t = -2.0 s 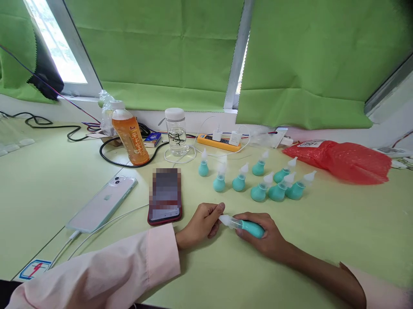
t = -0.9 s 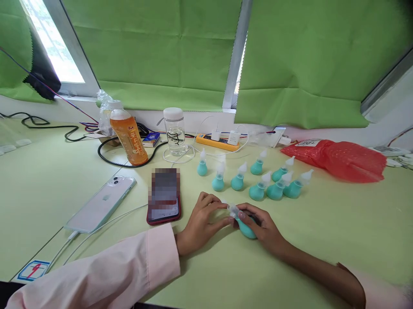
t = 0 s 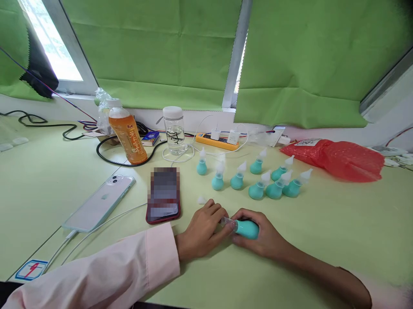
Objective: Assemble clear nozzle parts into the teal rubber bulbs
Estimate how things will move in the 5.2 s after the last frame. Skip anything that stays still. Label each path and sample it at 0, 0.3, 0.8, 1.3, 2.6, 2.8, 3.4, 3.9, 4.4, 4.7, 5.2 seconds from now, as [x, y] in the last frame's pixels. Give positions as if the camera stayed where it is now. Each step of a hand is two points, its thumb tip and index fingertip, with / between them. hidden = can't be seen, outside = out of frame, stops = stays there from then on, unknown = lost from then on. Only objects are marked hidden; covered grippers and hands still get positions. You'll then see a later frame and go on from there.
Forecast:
teal rubber bulb: [248, 229] [252, 241] [261, 228] [241, 202] stops
white nozzle tip: [220, 167] [220, 167] [220, 167] [220, 167] [220, 167] [220, 167] [220, 167] [220, 167] [220, 167] [220, 167] [229, 162]
clear plastic nozzle tube: [228, 224] [233, 245] [241, 247] [232, 218] [241, 220] [242, 221] [248, 222] [234, 205] [216, 200] [219, 198] [219, 198]
clear plastic nozzle tube: [219, 174] [219, 174] [219, 174] [219, 174] [219, 174] [219, 174] [219, 174] [219, 174] [219, 174] [219, 174] [224, 202]
left hand: [235, 227]/[230, 229] [241, 253]/[232, 253] [242, 252]/[241, 249] [231, 224]/[240, 216] [232, 220]/[235, 222] [230, 218]/[234, 223] [223, 210]/[226, 213] [212, 210]/[221, 204] [208, 205]/[219, 199] [212, 207]/[221, 201] [212, 199]/[215, 196]
right hand: [233, 237]/[233, 228] [240, 261]/[241, 246] [254, 245]/[245, 236] [241, 202]/[237, 190] [239, 224]/[236, 217] [239, 225]/[237, 218] [247, 226]/[243, 218] [239, 211]/[232, 204] [217, 202]/[219, 199] [221, 186]/[220, 162] [224, 179]/[219, 178]

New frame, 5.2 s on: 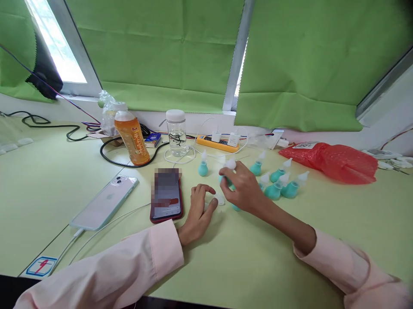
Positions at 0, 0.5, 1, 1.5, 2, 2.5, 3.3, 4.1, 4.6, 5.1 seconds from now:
teal rubber bulb: [225, 181] [243, 252] [241, 237] [240, 240] [243, 236] [253, 230] [247, 244] [257, 209] stops
teal rubber bulb: [258, 192] [258, 192] [258, 192] [258, 192] [258, 192] [258, 192] [258, 192] [258, 192] [258, 192] [275, 190]
white nozzle tip: [230, 164] [227, 231] [216, 209] [207, 190] stops
white nozzle tip: [265, 178] [265, 178] [265, 178] [265, 178] [265, 178] [265, 178] [265, 178] [265, 178] [265, 178] [315, 193]
clear plastic nozzle tube: [226, 202] [232, 236] [229, 231] [234, 215] [236, 212] [246, 209] [230, 237] [220, 207] stops
clear plastic nozzle tube: [262, 184] [262, 184] [262, 184] [262, 184] [262, 184] [262, 184] [262, 184] [262, 184] [262, 184] [295, 191]
left hand: [214, 200]/[217, 197] [234, 214]/[221, 230] [210, 191]/[209, 186] [237, 219]/[230, 215] [229, 220]/[234, 216] [220, 205]/[221, 207] [235, 220]/[220, 235] [222, 213]/[226, 202] [228, 218]/[229, 210] [224, 212]/[225, 207]
right hand: [226, 180]/[221, 179] [240, 253]/[240, 263] [233, 242]/[225, 225] [237, 220]/[227, 216] [238, 220]/[235, 226] [248, 222]/[243, 220] [234, 257]/[228, 255] [252, 207]/[252, 201] [259, 186]/[267, 168] [288, 192]/[313, 183]

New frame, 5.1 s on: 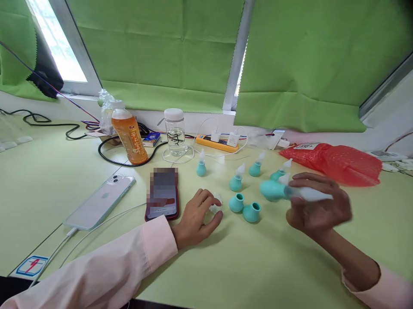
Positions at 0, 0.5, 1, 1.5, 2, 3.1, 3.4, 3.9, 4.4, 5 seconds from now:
teal rubber bulb: [272, 191] [241, 246] [242, 248] [236, 242] [239, 241] [240, 240] [239, 241] [240, 245] stops
white nozzle tip: [314, 195] [219, 237] [209, 207] [200, 183] stops
clear plastic nozzle tube: [294, 192] [230, 240] [228, 241] [231, 216] [231, 213] [232, 212] [230, 213] [230, 216] [232, 218] [234, 216]
left hand: [220, 213]/[222, 208] [233, 237]/[219, 244] [217, 200]/[213, 195] [229, 223]/[228, 214] [223, 218]/[229, 216] [223, 216]/[227, 215] [221, 219]/[224, 219] [223, 224]/[222, 223] [227, 224]/[231, 209] [227, 222]/[230, 217]
right hand: [286, 194]/[312, 184] [225, 243]/[229, 247] [232, 252]/[232, 240] [237, 222]/[226, 219] [239, 218]/[231, 229] [239, 218]/[232, 229] [237, 218]/[231, 229] [236, 221]/[229, 234] [238, 221]/[229, 235] [239, 221]/[230, 231]

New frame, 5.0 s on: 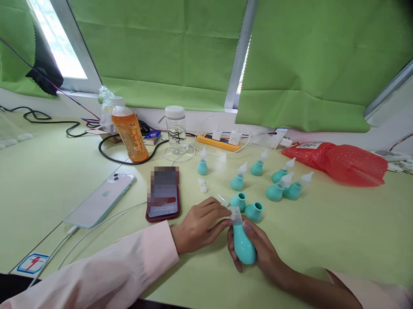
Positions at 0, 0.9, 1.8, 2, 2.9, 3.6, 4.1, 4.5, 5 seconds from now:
teal rubber bulb: [244, 245] [243, 252] [243, 255] [244, 254] [263, 187] [252, 195] stops
teal rubber bulb: [237, 183] [237, 183] [237, 183] [237, 183] [237, 183] [237, 183] [254, 242] [242, 250] [242, 247]
white nozzle tip: [243, 167] [243, 167] [243, 167] [243, 167] [243, 167] [243, 167] [228, 222] [217, 224] [215, 184]
clear plastic nozzle tube: [236, 215] [239, 230] [228, 243] [231, 245] [225, 209] hidden hidden hidden hidden
clear plastic nozzle tube: [241, 174] [241, 174] [241, 174] [241, 174] [241, 174] [241, 174] [241, 231] [226, 240] [232, 219]
left hand: [230, 222]/[232, 217] [211, 197]/[214, 195] [239, 237]/[220, 248] [242, 235]/[220, 247] [218, 215]/[229, 202] [221, 216]/[227, 211] [226, 233]/[222, 224] [226, 204]/[213, 229] [214, 199]/[219, 192]
right hand: [241, 221]/[232, 231] [243, 239]/[233, 243] [232, 256]/[228, 255] [231, 256]/[225, 251] [259, 186]/[256, 182] [237, 176]/[238, 178] [239, 238]/[240, 241] [227, 250]/[223, 248] [236, 219]/[225, 229]

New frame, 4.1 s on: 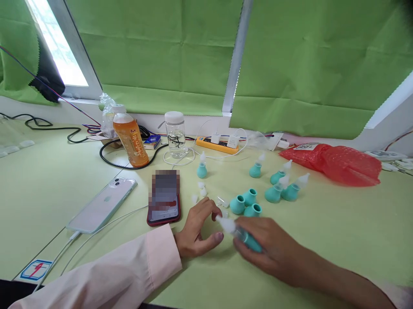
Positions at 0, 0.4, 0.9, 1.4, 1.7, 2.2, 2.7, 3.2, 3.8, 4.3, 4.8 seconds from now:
teal rubber bulb: [252, 243] [242, 251] [241, 249] [245, 246] [245, 245] [245, 246] [255, 246] [241, 253] [270, 229] [227, 184] [227, 183]
white nozzle tip: [226, 224] [216, 227] [214, 188] [209, 184] stops
clear plastic nozzle tube: [239, 233] [226, 242] [231, 222] [234, 218] [235, 216] [235, 217] [243, 218] [223, 243] [225, 217] hidden hidden
left hand: [225, 235]/[222, 226] [225, 207]/[212, 232] [214, 202]/[218, 195] [229, 223]/[237, 221] [225, 226]/[233, 223] [230, 222]/[232, 225] [221, 202]/[220, 205] [237, 240]/[225, 242] [224, 206]/[216, 226] [220, 218]/[227, 205] [220, 221]/[230, 206]
right hand: [237, 239]/[239, 242] [227, 252]/[223, 250] [235, 222]/[225, 231] [237, 214]/[232, 233] [240, 214]/[234, 233] [238, 215]/[233, 233] [243, 225]/[234, 231] [227, 263]/[231, 260] [252, 230]/[253, 234] [225, 181]/[223, 176] [201, 172]/[205, 158]

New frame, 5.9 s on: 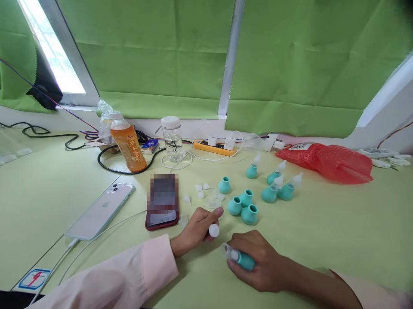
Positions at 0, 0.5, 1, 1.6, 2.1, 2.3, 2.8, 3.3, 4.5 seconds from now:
teal rubber bulb: [245, 261] [241, 249] [244, 243] [244, 234] [243, 236] [244, 245] [241, 238] [241, 267] [243, 186]
clear plastic nozzle tube: [230, 251] [228, 227] [230, 223] [229, 222] [230, 224] [230, 221] [222, 225] [212, 227] hidden
left hand: [220, 207]/[213, 235] [212, 201]/[211, 199] [224, 226]/[233, 215] [224, 224]/[229, 225] [224, 223]/[226, 226] [219, 217]/[222, 224] [218, 213]/[223, 208] [220, 211]/[208, 232] [224, 230]/[224, 224]
right hand: [231, 263]/[225, 259] [233, 232]/[223, 232] [231, 229]/[231, 230] [232, 230]/[230, 224] [233, 233]/[230, 225] [234, 233]/[232, 230] [228, 239]/[227, 238] [238, 267]/[229, 264] [256, 160]/[262, 150]

